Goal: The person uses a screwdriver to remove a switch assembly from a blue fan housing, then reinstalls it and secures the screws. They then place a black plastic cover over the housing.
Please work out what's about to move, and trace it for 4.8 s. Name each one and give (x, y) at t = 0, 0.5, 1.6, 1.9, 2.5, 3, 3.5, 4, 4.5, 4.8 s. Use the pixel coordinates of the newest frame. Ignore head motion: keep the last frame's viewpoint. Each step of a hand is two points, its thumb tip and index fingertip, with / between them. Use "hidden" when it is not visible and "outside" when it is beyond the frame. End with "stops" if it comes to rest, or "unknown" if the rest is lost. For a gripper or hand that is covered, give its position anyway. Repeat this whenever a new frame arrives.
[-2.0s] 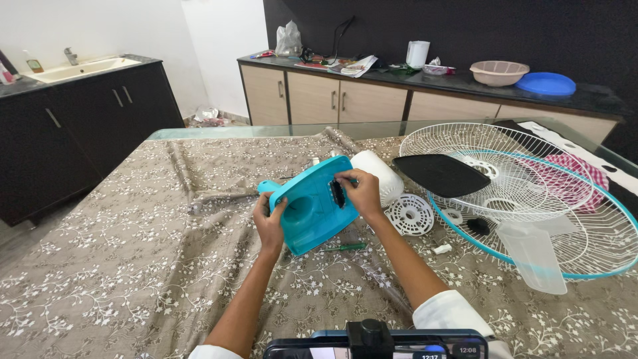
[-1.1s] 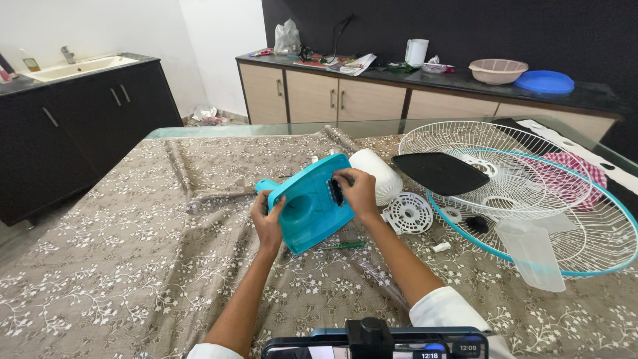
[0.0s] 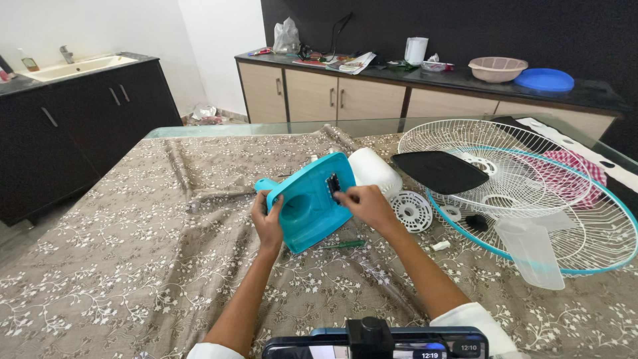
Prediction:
green-handled screwdriver: (345, 244) hidden (356, 184) stops
right hand: (337, 200)/(348, 206) (333, 257)/(330, 246) (353, 187)/(354, 180) (352, 187)/(353, 181) (350, 187)/(352, 180) (352, 182)/(358, 183) (349, 189)/(355, 184) (349, 189)/(359, 178) (351, 183)/(358, 181) unknown

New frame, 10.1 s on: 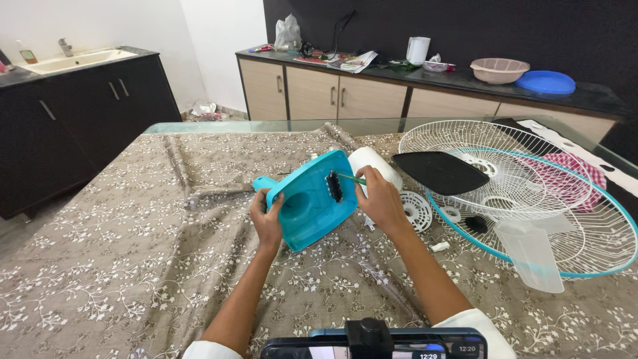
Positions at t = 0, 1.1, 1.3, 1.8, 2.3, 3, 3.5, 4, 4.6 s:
green-handled screwdriver: (356, 179) (353, 177) (353, 178) (351, 176) (351, 175) (356, 169) (354, 181) (355, 191) (356, 193)
left hand: (281, 193)/(279, 199) (281, 193)/(278, 199) (282, 193)/(279, 198) (285, 206)/(278, 184) (288, 215)/(284, 176) stops
right hand: (356, 184)/(362, 174) (347, 180)/(354, 176) (345, 179)/(352, 176) (347, 182)/(349, 173) (348, 178)/(349, 171) (348, 168)/(351, 166) (351, 183)/(356, 180) (346, 196)/(353, 190) (345, 198)/(350, 192)

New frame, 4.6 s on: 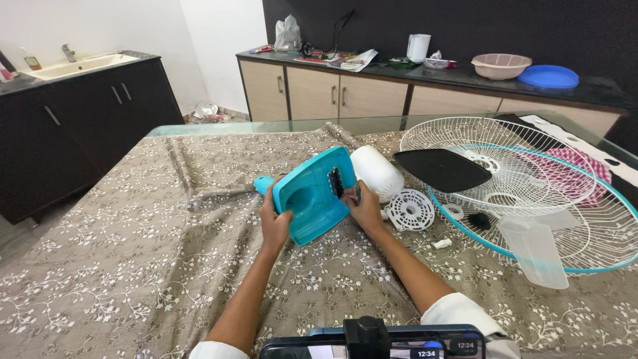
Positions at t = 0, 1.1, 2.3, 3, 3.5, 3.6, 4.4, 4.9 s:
green-handled screwdriver: (357, 192) (394, 211) (375, 224) (379, 228) (386, 219) (385, 219) (376, 225) (356, 206)
right hand: (346, 197)/(351, 192) (388, 224)/(391, 226) (376, 244)/(373, 237) (381, 249)/(377, 244) (389, 237)/(386, 230) (389, 236)/(385, 231) (372, 238)/(369, 236) (339, 213)/(334, 208)

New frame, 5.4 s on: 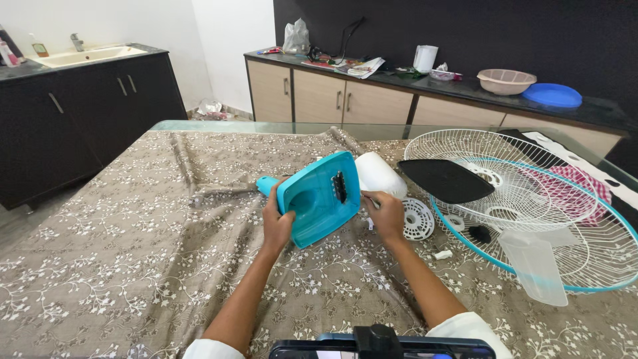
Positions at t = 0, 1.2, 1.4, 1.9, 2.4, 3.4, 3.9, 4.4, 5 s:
green-handled screwdriver: (373, 201) (355, 208) (353, 208) (352, 207) (365, 205) (363, 208) (362, 208) (360, 208) (356, 206)
right hand: (363, 198)/(364, 192) (346, 206)/(348, 201) (345, 205)/(346, 202) (343, 206)/(346, 202) (367, 208)/(365, 198) (364, 213)/(362, 205) (363, 212)/(360, 205) (360, 211)/(358, 206) (356, 206)/(359, 200)

